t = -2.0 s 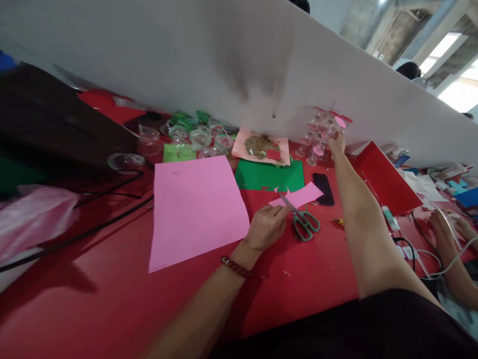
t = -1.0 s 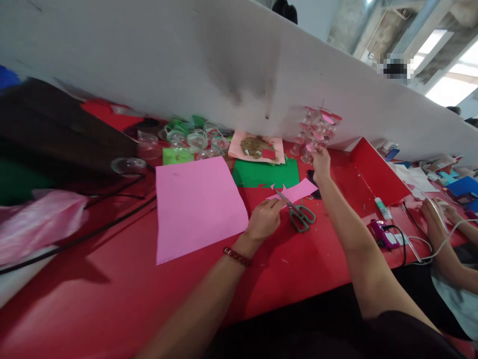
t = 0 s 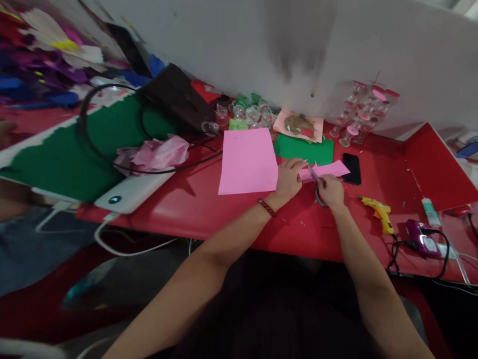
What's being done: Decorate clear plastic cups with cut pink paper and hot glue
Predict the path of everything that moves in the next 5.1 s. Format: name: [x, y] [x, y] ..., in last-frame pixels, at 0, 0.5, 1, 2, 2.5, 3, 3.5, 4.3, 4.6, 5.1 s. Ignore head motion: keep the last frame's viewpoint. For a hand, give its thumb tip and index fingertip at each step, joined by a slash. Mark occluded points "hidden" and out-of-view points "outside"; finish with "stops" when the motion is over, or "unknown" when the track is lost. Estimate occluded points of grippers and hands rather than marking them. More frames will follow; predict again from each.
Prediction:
large pink paper sheet: [248, 161] [244, 161] [254, 134] [289, 176] stops
clear plastic cup: hidden hidden hidden hidden [265, 133] [306, 173] [311, 180] stops
left hand: [295, 175]/[308, 164] [279, 170]/[283, 152] [284, 161]/[295, 149] [265, 142]/[263, 136] [263, 132]/[267, 131] [303, 168]/[310, 166] [312, 182]/[313, 173] [313, 183]/[315, 173] stops
right hand: [319, 179]/[316, 180] [320, 180]/[316, 180] [323, 191]/[323, 181] [316, 185]/[315, 178] [316, 182]/[315, 177] [316, 173]/[316, 168] [317, 175]/[314, 172] [322, 171]/[318, 176] [318, 171]/[319, 181] [320, 172]/[322, 182]

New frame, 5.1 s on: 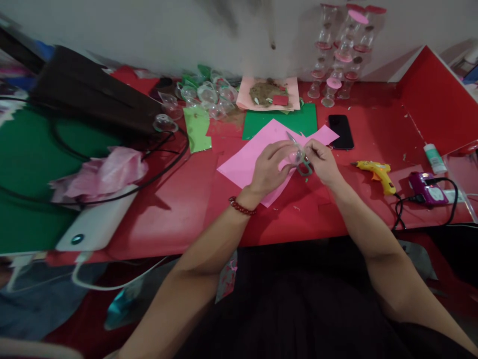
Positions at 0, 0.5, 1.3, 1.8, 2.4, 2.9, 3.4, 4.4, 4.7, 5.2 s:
clear plastic cup: [294, 156] [275, 144] [285, 150] [269, 145] [268, 144] [274, 140] [277, 144] stops
yellow hot glue gun: [379, 173] [379, 173] [380, 164] [345, 103] [311, 132] [312, 139] stops
left hand: [298, 163]/[297, 152] [285, 151]/[276, 135] [281, 143]/[283, 148] [268, 133]/[270, 134] [269, 141]/[265, 135] [275, 143]/[273, 128] [271, 139]/[275, 130] [272, 137]/[274, 136] stops
right hand: [301, 145]/[308, 156] [319, 155]/[322, 158] [375, 178]/[383, 173] [322, 123]/[326, 120] [301, 145]/[303, 144] [304, 148]/[302, 153] [304, 150]/[306, 166] [301, 149]/[309, 165] stops

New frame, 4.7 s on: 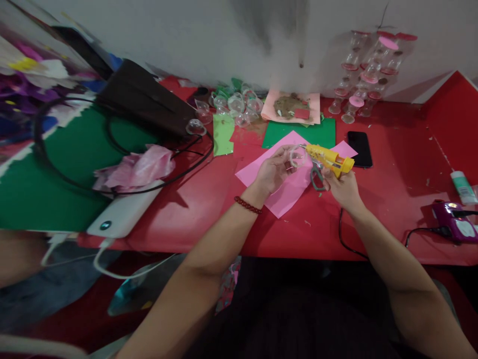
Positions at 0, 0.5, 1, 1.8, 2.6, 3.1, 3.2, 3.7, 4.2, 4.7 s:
clear plastic cup: [297, 158] [296, 157] [292, 155] [284, 149] [286, 148] [292, 152] [292, 152] [296, 157] stops
yellow hot glue gun: [330, 161] [331, 160] [330, 160] [327, 161] [320, 168] [320, 169] [321, 169] [324, 165] stops
left hand: [292, 151]/[295, 148] [290, 151]/[294, 148] [287, 150]/[292, 146] [279, 140]/[284, 145] [279, 138]/[285, 145] [285, 138]/[289, 149] [285, 138]/[291, 150] [290, 142]/[293, 154] stops
right hand: [321, 165]/[326, 182] [323, 163]/[326, 180] [321, 162]/[327, 180] [317, 167]/[324, 180] [309, 175]/[315, 182] [310, 176]/[316, 179] [310, 176]/[315, 179] [313, 172]/[318, 180] [314, 170]/[321, 181] [316, 168]/[323, 179]

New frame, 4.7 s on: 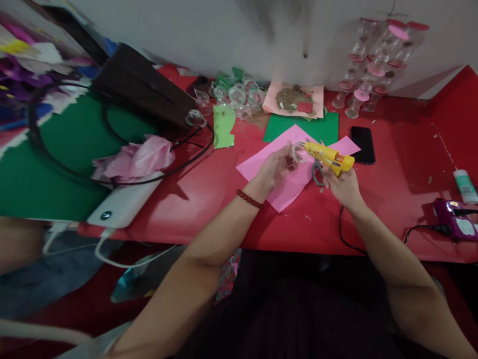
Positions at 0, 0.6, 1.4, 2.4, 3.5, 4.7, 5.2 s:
clear plastic cup: [298, 153] [298, 153] [293, 145] [288, 139] [289, 139] [276, 135] [278, 137]
yellow hot glue gun: [329, 158] [330, 158] [323, 164] [325, 162] [335, 155] [397, 171] [394, 177]
left hand: [293, 136]/[297, 148] [295, 138]/[295, 149] [289, 133]/[293, 143] [282, 132]/[285, 131] [281, 135]/[284, 130] [267, 132]/[274, 133] [267, 134]/[276, 136]
right hand: [319, 163]/[325, 175] [318, 163]/[323, 173] [310, 171]/[317, 175] [312, 170]/[318, 176] [324, 157]/[328, 170] [357, 158]/[353, 144] [352, 124]/[347, 126]

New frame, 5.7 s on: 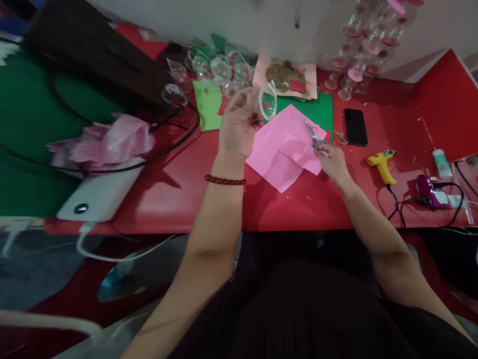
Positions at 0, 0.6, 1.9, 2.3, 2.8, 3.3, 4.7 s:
pink paper strip: [302, 154] [298, 160] [300, 152] [299, 152] [308, 136] [321, 97] [381, 107]
clear plastic cup: [264, 103] [276, 130] [298, 169] [300, 171] [301, 152] [279, 123] [309, 142]
left hand: [254, 90]/[254, 96] [274, 136]/[274, 120] [291, 171]/[304, 172] [291, 169]/[304, 175] [305, 160]/[307, 147] [290, 130]/[275, 107] [309, 143]/[298, 125]
right hand: [313, 147]/[312, 153] [303, 164]/[297, 158] [312, 157]/[306, 153] [314, 158]/[306, 155] [321, 138]/[318, 141] [320, 143]/[310, 153] [318, 142]/[317, 144]

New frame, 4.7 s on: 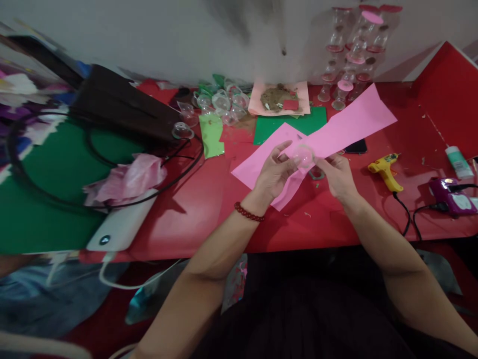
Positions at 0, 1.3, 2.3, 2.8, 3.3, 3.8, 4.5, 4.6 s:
pink paper strip: [347, 127] [345, 134] [337, 138] [322, 132] [312, 123] [295, 114] stops
left hand: [301, 159]/[290, 142] [282, 140]/[284, 147] [301, 157]/[301, 155] [304, 169]/[302, 156] [307, 167]/[302, 156] [299, 157]/[293, 148] [288, 146]/[292, 146] [286, 146]/[291, 146]
right hand: [309, 157]/[310, 158] [316, 153]/[320, 161] [310, 165]/[314, 171] [309, 160]/[316, 170] [308, 156]/[314, 163] [306, 158]/[309, 162] [304, 158]/[305, 163] [304, 157]/[306, 164]

